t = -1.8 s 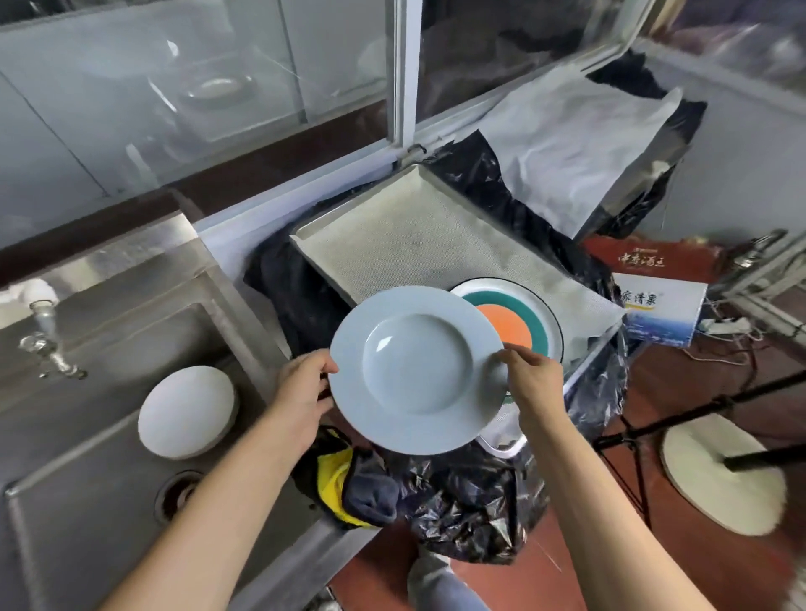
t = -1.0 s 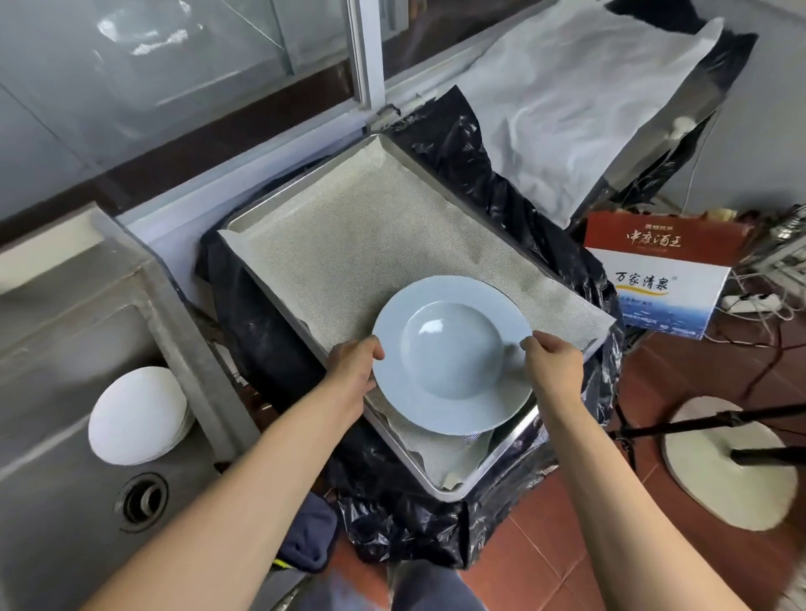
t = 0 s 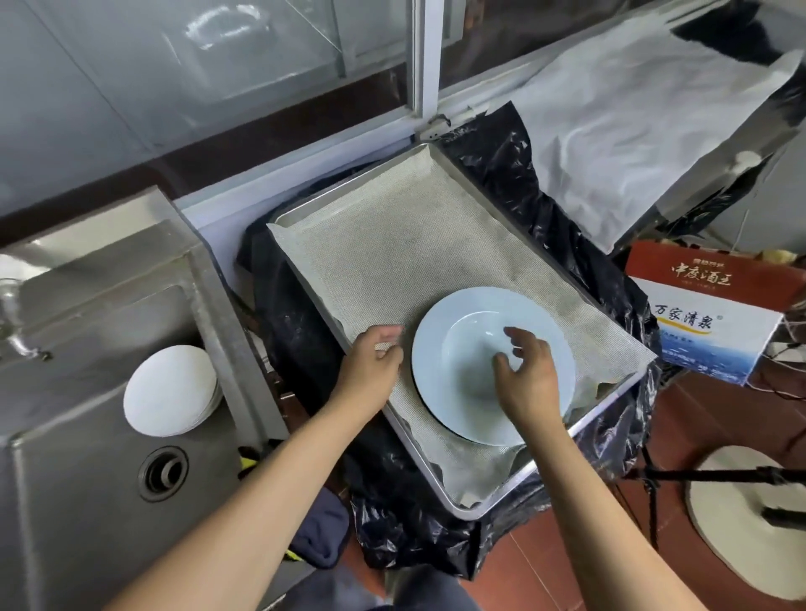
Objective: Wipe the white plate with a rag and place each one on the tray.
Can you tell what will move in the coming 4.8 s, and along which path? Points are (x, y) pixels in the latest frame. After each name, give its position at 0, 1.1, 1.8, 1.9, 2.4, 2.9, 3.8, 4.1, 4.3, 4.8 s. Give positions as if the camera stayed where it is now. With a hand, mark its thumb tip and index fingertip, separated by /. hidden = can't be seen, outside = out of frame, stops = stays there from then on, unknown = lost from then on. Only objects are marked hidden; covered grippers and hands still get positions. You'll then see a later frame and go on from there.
white plate: (170, 391) (170, 391) (170, 391) (170, 391) (168, 392) (161, 396) (111, 506) (121, 511) (132, 515) (144, 500)
left hand: (393, 350)/(400, 329) (35, 519)/(50, 489) (89, 479)/(93, 455) (106, 455)/(106, 434) (126, 433)/(132, 424) (121, 441)/(118, 422) (62, 551)/(63, 533) (80, 556)/(67, 522) (92, 560)/(83, 521) (98, 556)/(100, 509)
right hand: (501, 359)/(506, 333) (167, 450)/(162, 424) (177, 417)/(178, 400) (189, 399)/(196, 379) (211, 382)/(214, 369) (205, 386)/(205, 371) (161, 477)/(154, 482) (174, 510)/(175, 493) (180, 517)/(186, 505) (148, 495)/(151, 469)

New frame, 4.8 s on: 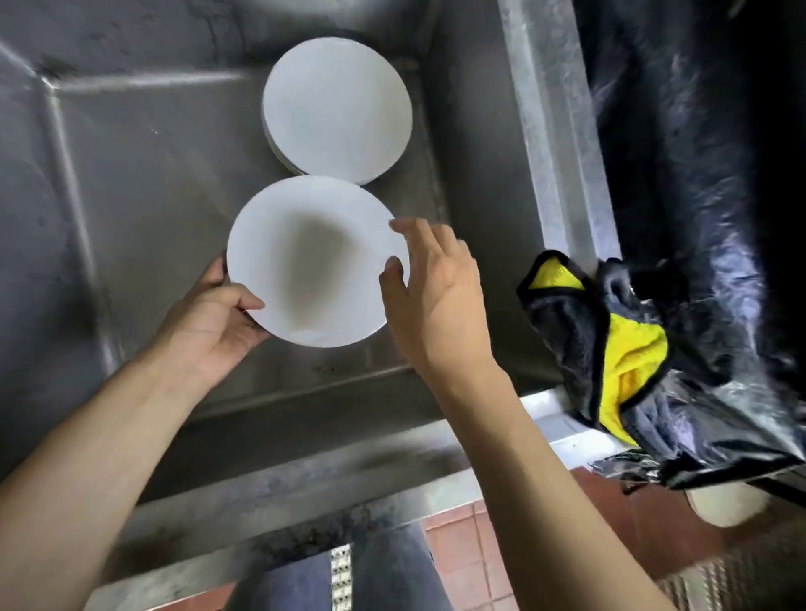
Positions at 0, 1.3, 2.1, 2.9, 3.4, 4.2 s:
white plate: (317, 261) (304, 281) (258, 276) (259, 276) (238, 271) (219, 254)
yellow and gray rag: (611, 353) (352, 241) (227, 214) (229, 221) (209, 214) (208, 174)
left hand: (257, 313)/(259, 248) (248, 316)/(247, 265) (201, 297)/(189, 270) (204, 288)/(188, 281) (199, 294)/(205, 249) (183, 302)/(185, 240)
right hand: (395, 263)/(394, 223) (374, 256)/(353, 233) (246, 230)/(243, 199) (240, 249)/(224, 213) (231, 230)/(212, 196) (231, 192)/(217, 157)

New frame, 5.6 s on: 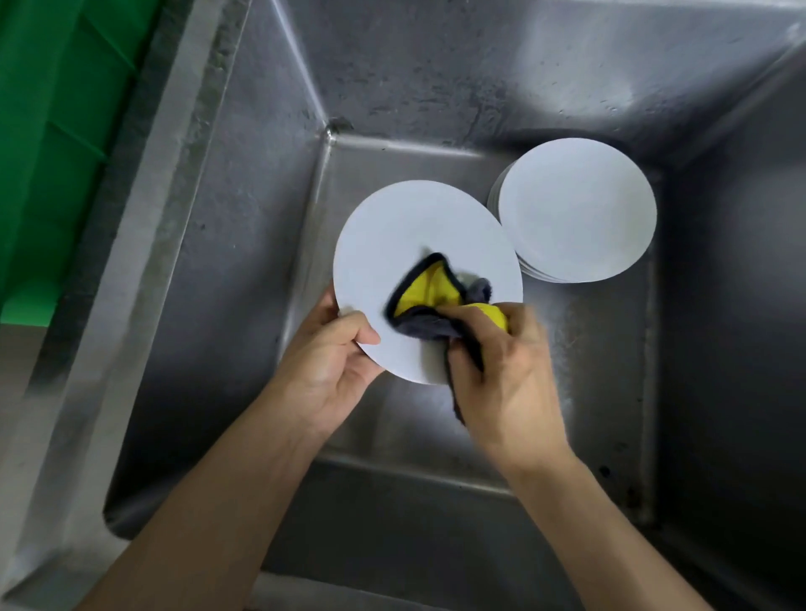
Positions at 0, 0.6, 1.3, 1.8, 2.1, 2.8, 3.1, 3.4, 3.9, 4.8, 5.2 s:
white plate: (427, 280) (449, 309) (428, 302) (432, 275) (432, 284) (449, 267) (424, 254) (473, 276) (489, 272) (457, 319) (447, 331)
yellow and gray rag: (443, 309) (499, 232) (454, 245) (435, 305) (509, 291) (458, 304) (470, 310) (498, 400) (516, 408) (523, 261) (474, 227)
left hand: (375, 345)/(387, 277) (404, 361)/(420, 297) (391, 355)/(404, 282) (381, 337)/(395, 263) (388, 341)/(401, 272) (406, 314)/(423, 282) (435, 268)/(435, 268) (391, 276)/(394, 281) (409, 312)/(428, 270) (398, 359)/(424, 323) (407, 363)/(433, 333)
right hand: (459, 338)/(445, 304) (498, 258)/(491, 228) (467, 270)/(456, 239) (449, 337)/(435, 300) (515, 316)/(511, 287) (460, 363)/(466, 295) (454, 341)/(461, 311) (504, 313)/(500, 312) (550, 309)/(529, 299) (530, 261)/(524, 235) (484, 255)/(471, 228)

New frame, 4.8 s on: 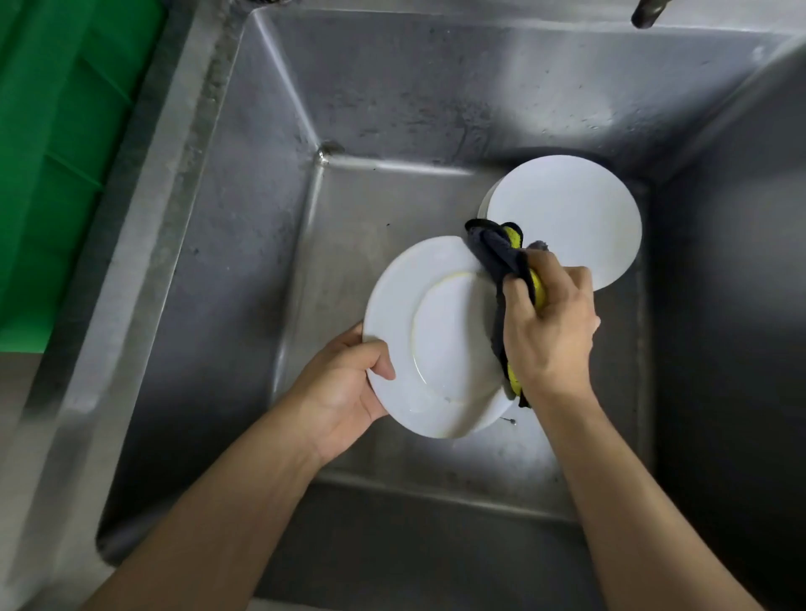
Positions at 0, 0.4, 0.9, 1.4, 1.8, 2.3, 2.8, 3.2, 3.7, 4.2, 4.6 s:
white plate: (447, 336) (438, 348) (442, 310) (415, 284) (432, 294) (419, 306) (400, 254) (421, 273) (539, 297) (714, 494) hidden
yellow and gray rag: (510, 277) (447, 247) (398, 250) (507, 286) (470, 210) (384, 221) (419, 281) (470, 269) hidden hidden hidden
left hand: (390, 377)/(414, 341) (399, 381)/(424, 351) (406, 353)/(432, 310) (382, 334)/(390, 274) (393, 347)/(415, 306) (393, 348)/(424, 311) (374, 301)/(399, 259) (398, 336)/(414, 280) (455, 400)/(505, 324) (527, 594)/(729, 555) unknown
right hand: (517, 278)/(511, 252) (471, 273)/(458, 246) (436, 306)/(421, 278) (522, 316)/(512, 298) (485, 255)/(480, 245) (422, 274)/(399, 241) (442, 348)/(425, 328) (467, 334)/(455, 315) (566, 337)/(541, 301) (756, 314)/(695, 167) unknown

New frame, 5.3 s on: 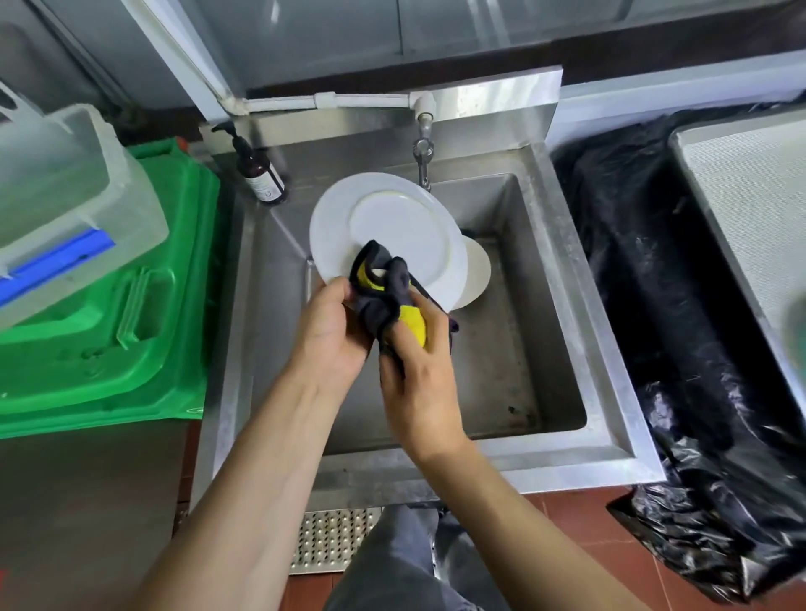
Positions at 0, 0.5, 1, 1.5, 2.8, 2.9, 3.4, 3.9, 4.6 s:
white plate: (388, 248) (392, 267) (427, 312) (456, 327) (495, 298) (511, 304) (630, 305) (749, 266) (784, 226)
yellow and gray rag: (389, 300) (486, 290) (600, 360) (599, 380) stops
left hand: (357, 301)/(378, 278) (366, 319)/(366, 281) (403, 356)/(406, 316) (427, 360)/(431, 321) (409, 299)/(417, 263) (427, 300)/(438, 264) (577, 288)/(598, 254) (717, 236)/(734, 224) (767, 207)/(778, 205)
right hand: (392, 342)/(379, 320) (491, 323)/(486, 309) (592, 391)/(596, 357) (527, 385)/(550, 330) (592, 312)/(596, 306) (620, 318)/(614, 312) outside/(783, 317) outside outside

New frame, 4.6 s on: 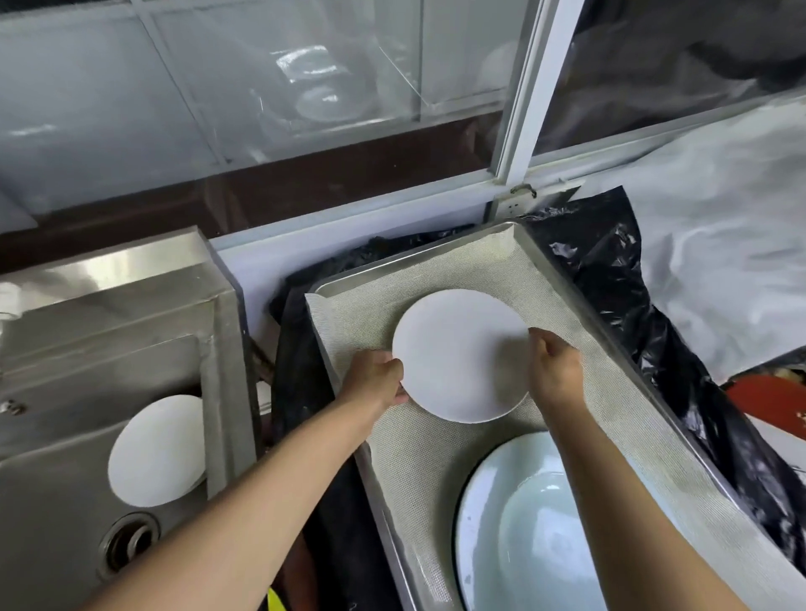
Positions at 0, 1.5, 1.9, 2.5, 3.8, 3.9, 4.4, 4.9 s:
white plate: (462, 355) (481, 344) (481, 344) hidden hidden hidden hidden hidden
white plate: (159, 450) (159, 450) (159, 450) (159, 450) (94, 524) (78, 552) (48, 590) (4, 593)
left hand: (396, 368)/(410, 361) (48, 572)/(78, 535) outside (51, 541)/(62, 516) (33, 585)/(37, 555) outside/(23, 590) outside outside
right hand: (541, 348)/(525, 358) (181, 482)/(170, 454) (73, 570)/(68, 539) (158, 487)/(161, 469) (149, 496)/(150, 484) (131, 512)/(132, 504) (109, 562)/(109, 553) (80, 588)/(95, 569)

